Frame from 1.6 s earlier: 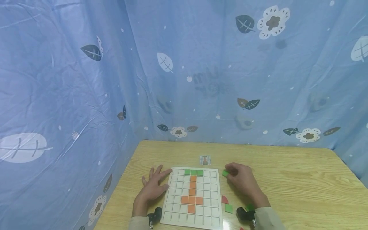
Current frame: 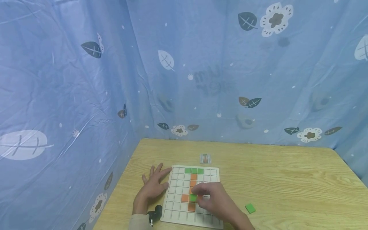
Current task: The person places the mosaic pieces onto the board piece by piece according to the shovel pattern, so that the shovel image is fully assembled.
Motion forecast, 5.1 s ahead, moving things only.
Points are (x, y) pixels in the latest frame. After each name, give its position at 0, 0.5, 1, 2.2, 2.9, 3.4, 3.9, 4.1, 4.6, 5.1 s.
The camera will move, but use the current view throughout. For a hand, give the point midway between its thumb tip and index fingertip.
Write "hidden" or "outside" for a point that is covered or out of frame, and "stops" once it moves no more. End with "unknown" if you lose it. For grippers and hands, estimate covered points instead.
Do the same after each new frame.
green square tile: (193, 198) (186, 205) stops
green square tile: (250, 208) (250, 208) (250, 208) (250, 208) (250, 208) (250, 208) (251, 209) (250, 209) (250, 209) (241, 200)
right hand: (195, 199) (187, 205) (184, 207) (209, 204) (249, 204) (250, 207) (252, 211) (252, 211) (251, 210) (243, 200)

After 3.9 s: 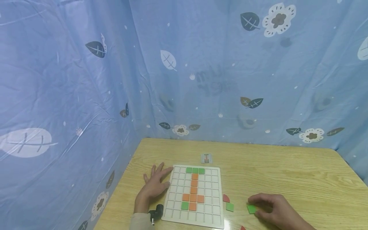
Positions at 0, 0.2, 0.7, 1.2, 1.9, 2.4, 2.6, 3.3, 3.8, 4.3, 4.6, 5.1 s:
green square tile: (252, 209) (251, 209) (251, 208) (242, 199) (215, 198) (202, 204) (200, 206) stops
right hand: (253, 211) (253, 211) (252, 210) (244, 199) (217, 199) (204, 206) (203, 207) (201, 208) (200, 208) (216, 197) (229, 195) (234, 199)

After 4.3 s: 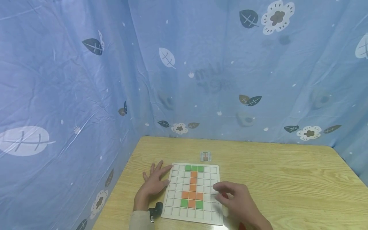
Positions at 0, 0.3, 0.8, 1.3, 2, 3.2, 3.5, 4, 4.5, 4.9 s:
green square tile: (229, 204) (229, 204) (229, 204) (229, 204) (229, 203) (231, 202) (232, 199) (234, 194) (223, 193) (212, 195)
right hand: (215, 194) (228, 193) (233, 197) (231, 202) (231, 204) (233, 204) (235, 201) (237, 196) (226, 194) (215, 197)

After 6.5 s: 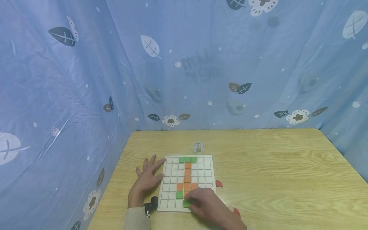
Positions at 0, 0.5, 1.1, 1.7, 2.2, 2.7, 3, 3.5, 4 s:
right hand: (188, 206) (188, 205) (205, 188) (215, 180) (221, 186) (223, 191) (219, 187) (219, 189) (217, 189)

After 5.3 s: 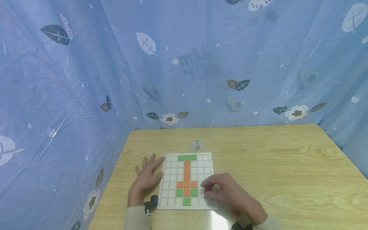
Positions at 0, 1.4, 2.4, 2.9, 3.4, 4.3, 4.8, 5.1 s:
red quarter-circle tile: (208, 190) (193, 200) stops
red quarter-circle tile: (236, 213) hidden hidden hidden (237, 210) (235, 199) (233, 192) (232, 196)
right hand: (205, 193) (193, 203) (201, 198) (232, 199) (241, 212) (235, 202) (233, 194) (232, 200)

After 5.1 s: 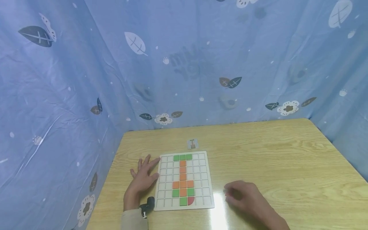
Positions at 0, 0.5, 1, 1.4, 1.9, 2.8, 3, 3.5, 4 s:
red quarter-circle tile: (227, 194) (224, 196) (223, 199) (221, 199) (217, 192) (179, 197) (176, 199) stops
right hand: (227, 197) (225, 200) (224, 203) (223, 203) (217, 196) (179, 200) (177, 203) (173, 205) (174, 205)

